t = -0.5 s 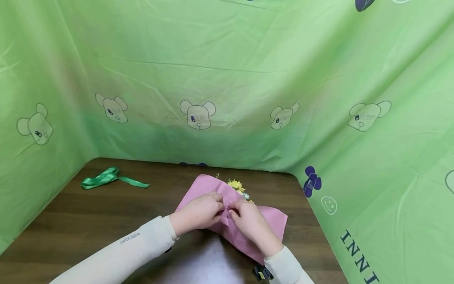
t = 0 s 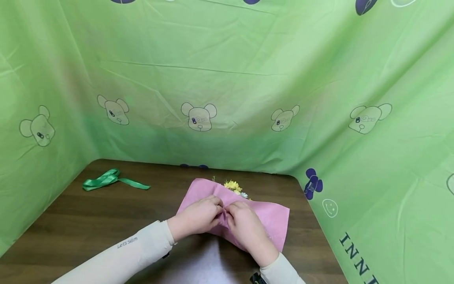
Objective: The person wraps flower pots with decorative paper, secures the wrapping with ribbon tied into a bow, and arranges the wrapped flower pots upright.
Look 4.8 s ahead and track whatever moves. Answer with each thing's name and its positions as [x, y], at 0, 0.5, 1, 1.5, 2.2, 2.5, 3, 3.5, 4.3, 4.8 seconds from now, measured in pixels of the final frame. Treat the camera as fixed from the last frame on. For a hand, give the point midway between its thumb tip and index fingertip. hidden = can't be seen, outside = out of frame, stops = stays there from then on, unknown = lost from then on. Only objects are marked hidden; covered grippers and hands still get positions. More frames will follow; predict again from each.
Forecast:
yellow and lilac flower bunch: [231, 187] [231, 186] [229, 186] [225, 188] [221, 188] [221, 188] [219, 188] [220, 189] [227, 189] [226, 189]
left hand: [226, 219] [229, 216] [228, 213] [224, 217] [221, 219] [224, 220] [220, 222] [212, 234] [204, 237] [209, 230]

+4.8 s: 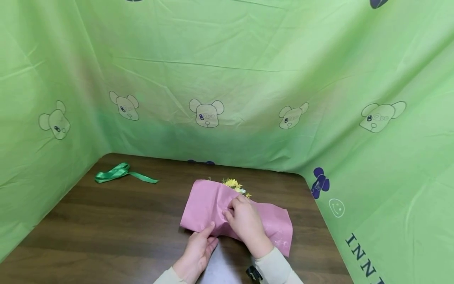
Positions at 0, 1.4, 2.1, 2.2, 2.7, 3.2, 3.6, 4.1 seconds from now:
left hand: [215, 225] [214, 223] [212, 221] [212, 219] [211, 224] [207, 218] stops

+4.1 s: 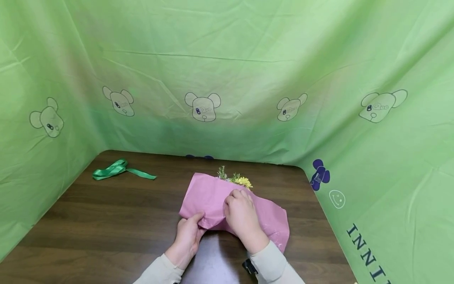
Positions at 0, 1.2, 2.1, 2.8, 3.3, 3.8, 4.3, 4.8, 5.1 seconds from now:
yellow and lilac flower bunch: [236, 179] [237, 179] [238, 180] [234, 178] [231, 178] [232, 178] [227, 178] stops
left hand: [206, 212] [202, 206] [198, 206] [194, 208] [196, 202] [192, 203] [199, 199] [201, 198] [206, 197]

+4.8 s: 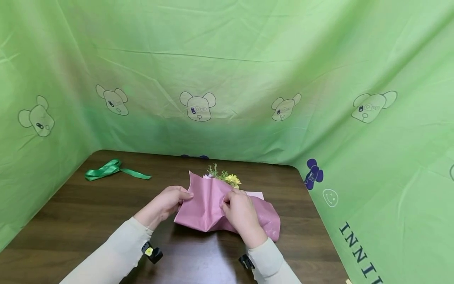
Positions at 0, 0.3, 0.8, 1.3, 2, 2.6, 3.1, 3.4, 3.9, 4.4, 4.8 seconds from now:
yellow and lilac flower bunch: [225, 177] [222, 176] [220, 176] [217, 176] [220, 176] [220, 175] [220, 175] [221, 175] [221, 175] [217, 175] [213, 174]
left hand: [196, 198] [202, 197] [209, 196] [210, 196] [192, 190] [189, 190] [201, 188] [206, 188] [213, 189] [221, 192] [226, 196]

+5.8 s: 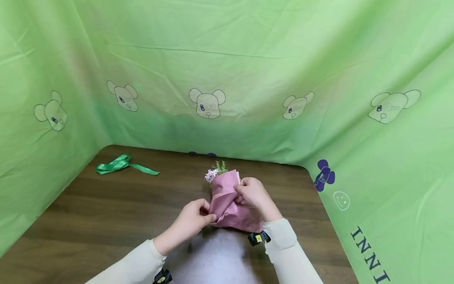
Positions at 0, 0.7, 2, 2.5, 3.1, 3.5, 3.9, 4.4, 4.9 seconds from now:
left hand: [218, 217] [221, 225] [230, 202] [235, 205] [236, 209] [233, 211] [233, 213] [231, 214] [235, 212]
right hand: [240, 191] [241, 190] [241, 196] [244, 197] [243, 194] [242, 193] [244, 195] [249, 195] [272, 208]

